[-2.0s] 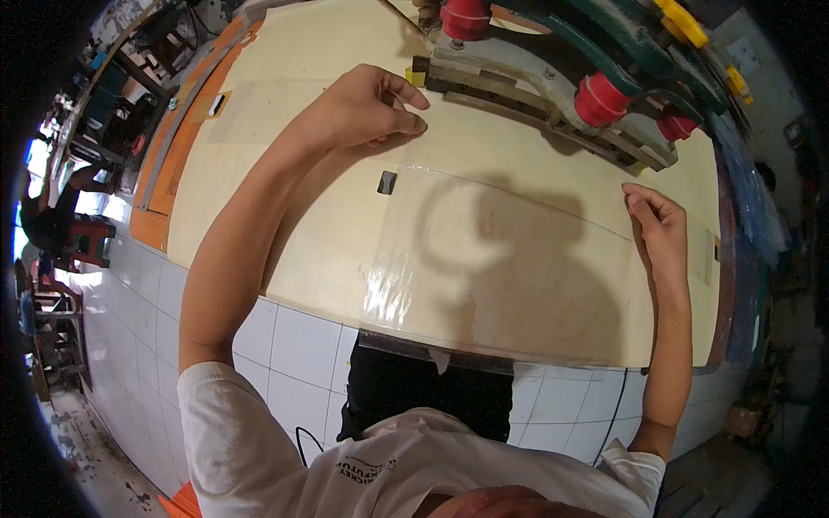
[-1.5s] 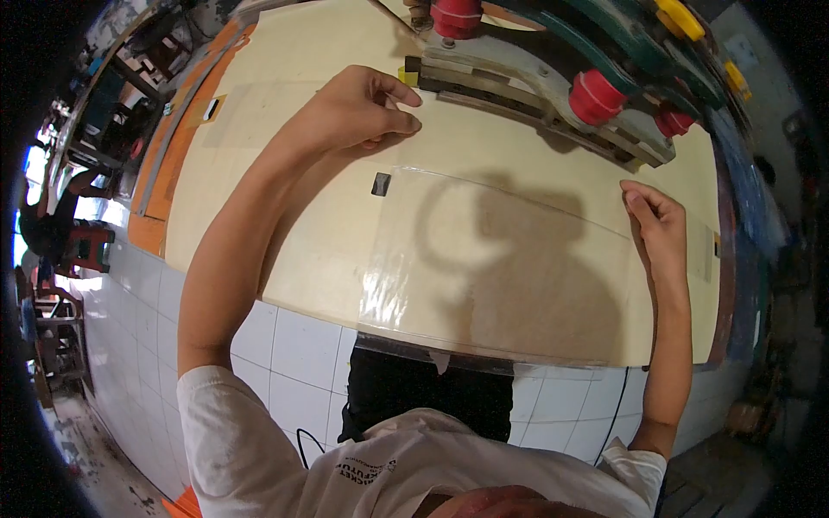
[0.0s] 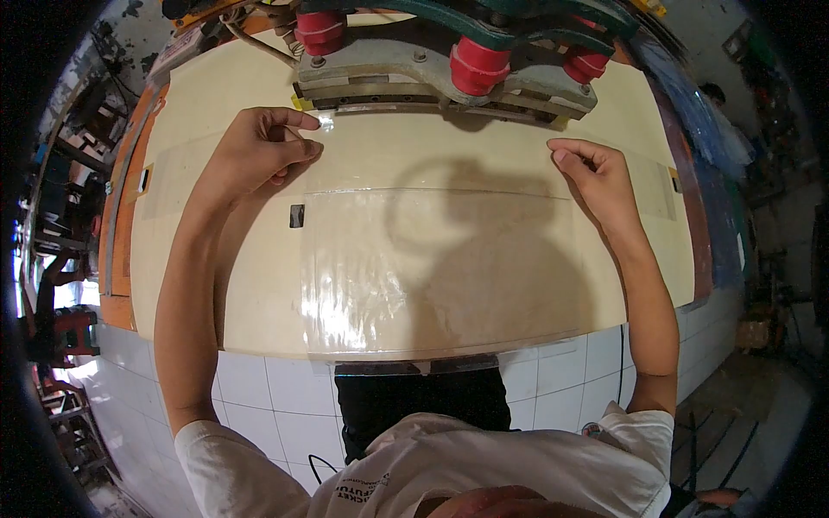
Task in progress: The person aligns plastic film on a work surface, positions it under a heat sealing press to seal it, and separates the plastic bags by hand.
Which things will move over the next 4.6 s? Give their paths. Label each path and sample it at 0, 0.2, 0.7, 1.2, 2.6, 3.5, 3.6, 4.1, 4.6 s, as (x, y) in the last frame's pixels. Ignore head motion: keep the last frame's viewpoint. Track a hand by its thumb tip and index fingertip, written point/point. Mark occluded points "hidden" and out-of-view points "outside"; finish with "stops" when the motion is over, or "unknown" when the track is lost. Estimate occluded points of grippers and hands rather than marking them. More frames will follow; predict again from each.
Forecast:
left hand: (316, 145)/(311, 129) (316, 147)/(311, 128) (313, 151)/(303, 139) (316, 147)/(300, 138) (317, 146)/(314, 136) (314, 148)/(310, 141) (315, 147)/(309, 140) (312, 146)/(310, 142) (306, 165)/(304, 170)
right hand: (555, 153)/(549, 147) (555, 154)/(548, 149) (556, 152)/(548, 147) (556, 153)/(549, 145) (557, 154)/(550, 149) (556, 154)/(550, 150) (557, 150)/(551, 144) (559, 153)/(553, 147) (628, 134)/(619, 131)

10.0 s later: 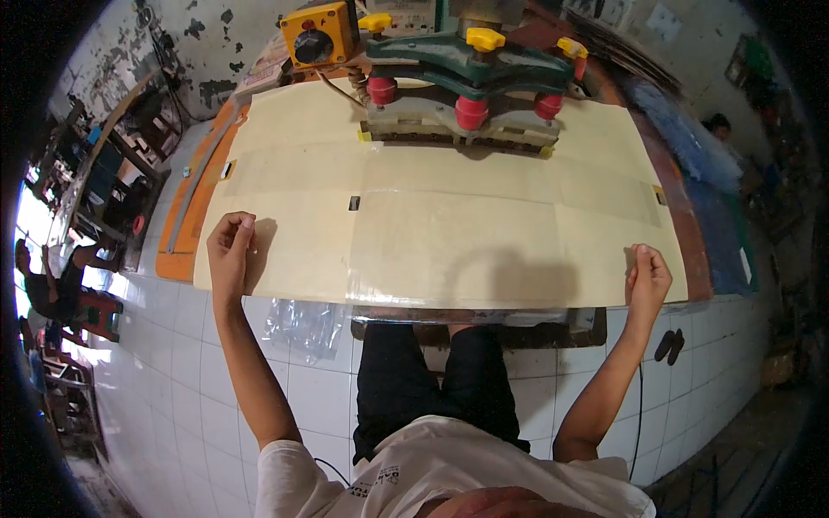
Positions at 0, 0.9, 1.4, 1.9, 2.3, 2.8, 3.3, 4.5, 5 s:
clear plastic sheet with long strip: (456, 227) (456, 227) (456, 227) (456, 229) (461, 229) (448, 231) (456, 229) (469, 214) (468, 214)
right hand: (642, 245)/(634, 248) (631, 233)/(627, 233) (626, 201)/(647, 198) (646, 199)/(648, 195) (658, 246)/(660, 241) (684, 296)/(696, 296) (705, 239)/(708, 236) (700, 200)/(699, 197) (694, 198)/(692, 194)

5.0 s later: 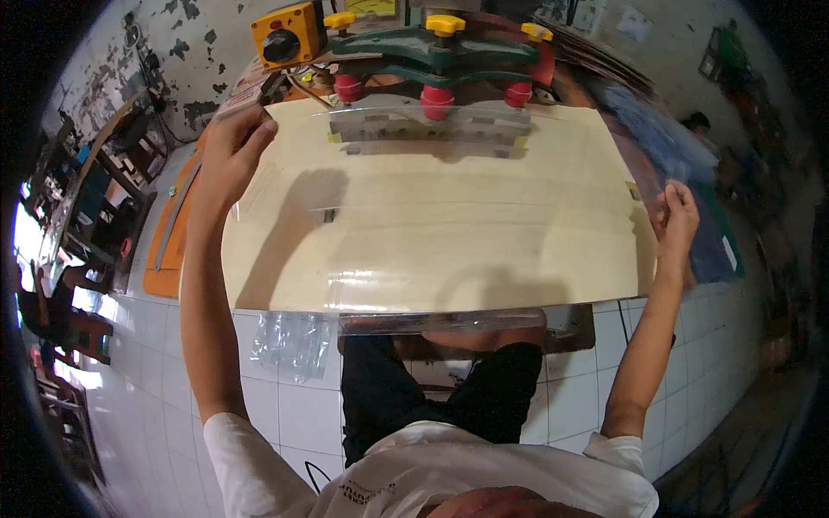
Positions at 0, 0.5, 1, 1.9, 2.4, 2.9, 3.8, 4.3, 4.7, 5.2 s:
clear plastic sheet with long strip: (440, 218) (462, 237) (454, 240) (455, 245) (461, 245) (460, 239) (458, 239) (461, 239) (459, 247) (645, 208)
left hand: (272, 124)/(256, 139) (255, 199)/(249, 187) (206, 166)/(209, 168) (256, 169)/(270, 164) (363, 138)/(368, 142) (506, 170)/(490, 172) (506, 233)/(516, 218) (502, 244)/(516, 225) (504, 278)/(521, 255) (482, 287)/(494, 266)
right hand: (668, 184)/(666, 180) (659, 190)/(657, 189) (650, 190)/(649, 189) (553, 225)/(555, 175) (486, 235)/(483, 200) (441, 250)/(434, 219) (503, 223)/(508, 229) (525, 171)/(524, 164) (532, 208)/(534, 212) (715, 194)/(705, 196)

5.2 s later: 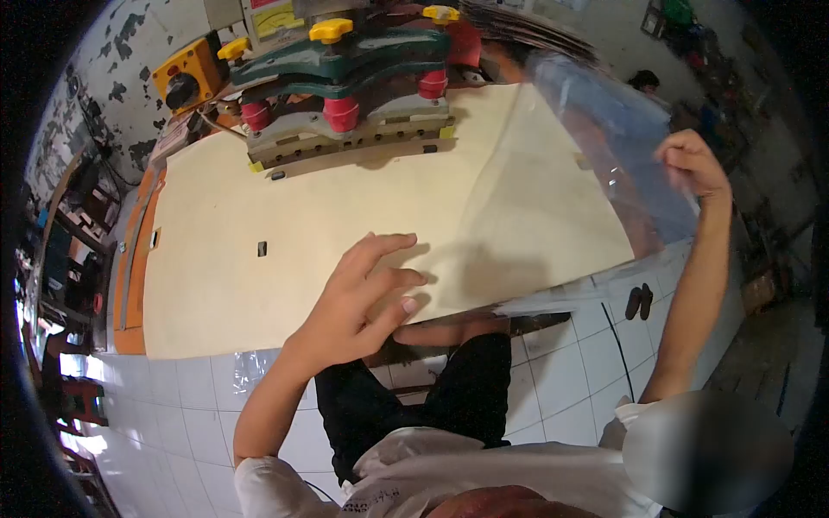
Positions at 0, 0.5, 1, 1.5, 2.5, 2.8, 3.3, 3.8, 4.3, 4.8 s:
clear plastic sheet with long strip: (570, 201) (673, 57) (581, 83) (596, 101) stops
clear plastic sheet: hidden hidden hidden hidden (656, 190) (656, 190) (656, 191) (652, 183) (664, 157) (604, 129)
left hand: (411, 305)/(421, 281) (427, 289)/(424, 266) (430, 295)/(421, 266) (430, 295)/(418, 263) (424, 300)/(419, 269) (423, 299)/(417, 269) (419, 301)/(415, 269) stops
right hand: (668, 154)/(657, 157) (711, 92)/(706, 85) (637, 87)/(633, 88) (652, 87)/(646, 87) (673, 227)/(689, 224) (659, 222)/(667, 215) (666, 257)/(665, 222) (685, 209)/(683, 209) (705, 134)/(707, 132) (676, 122)/(674, 99)

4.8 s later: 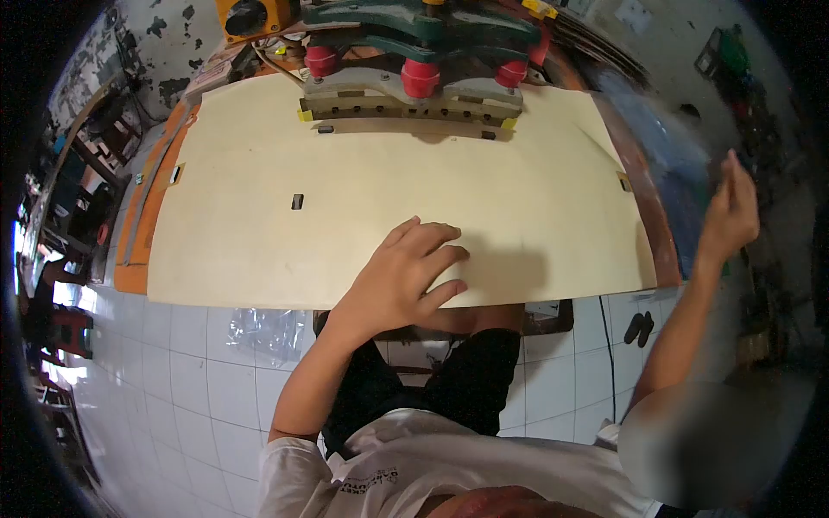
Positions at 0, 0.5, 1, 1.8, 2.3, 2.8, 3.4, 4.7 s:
clear plastic sheet: (667, 162) (506, 255) (464, 251) (448, 257) (444, 283) (550, 244) (506, 113) (407, 275)
left hand: (460, 287)/(460, 259) (462, 306)/(458, 258) (436, 297)/(428, 266) (375, 307)/(377, 294) (362, 350)/(363, 344) (403, 401)/(409, 385) (423, 382)/(430, 366) (352, 329)/(360, 338)
right hand: (728, 172)/(731, 151) (521, 309)/(524, 290) (490, 306)/(479, 290) (464, 348)/(431, 331) (509, 320)/(477, 318) (629, 264)/(625, 251) outside (487, 353)/(460, 325)

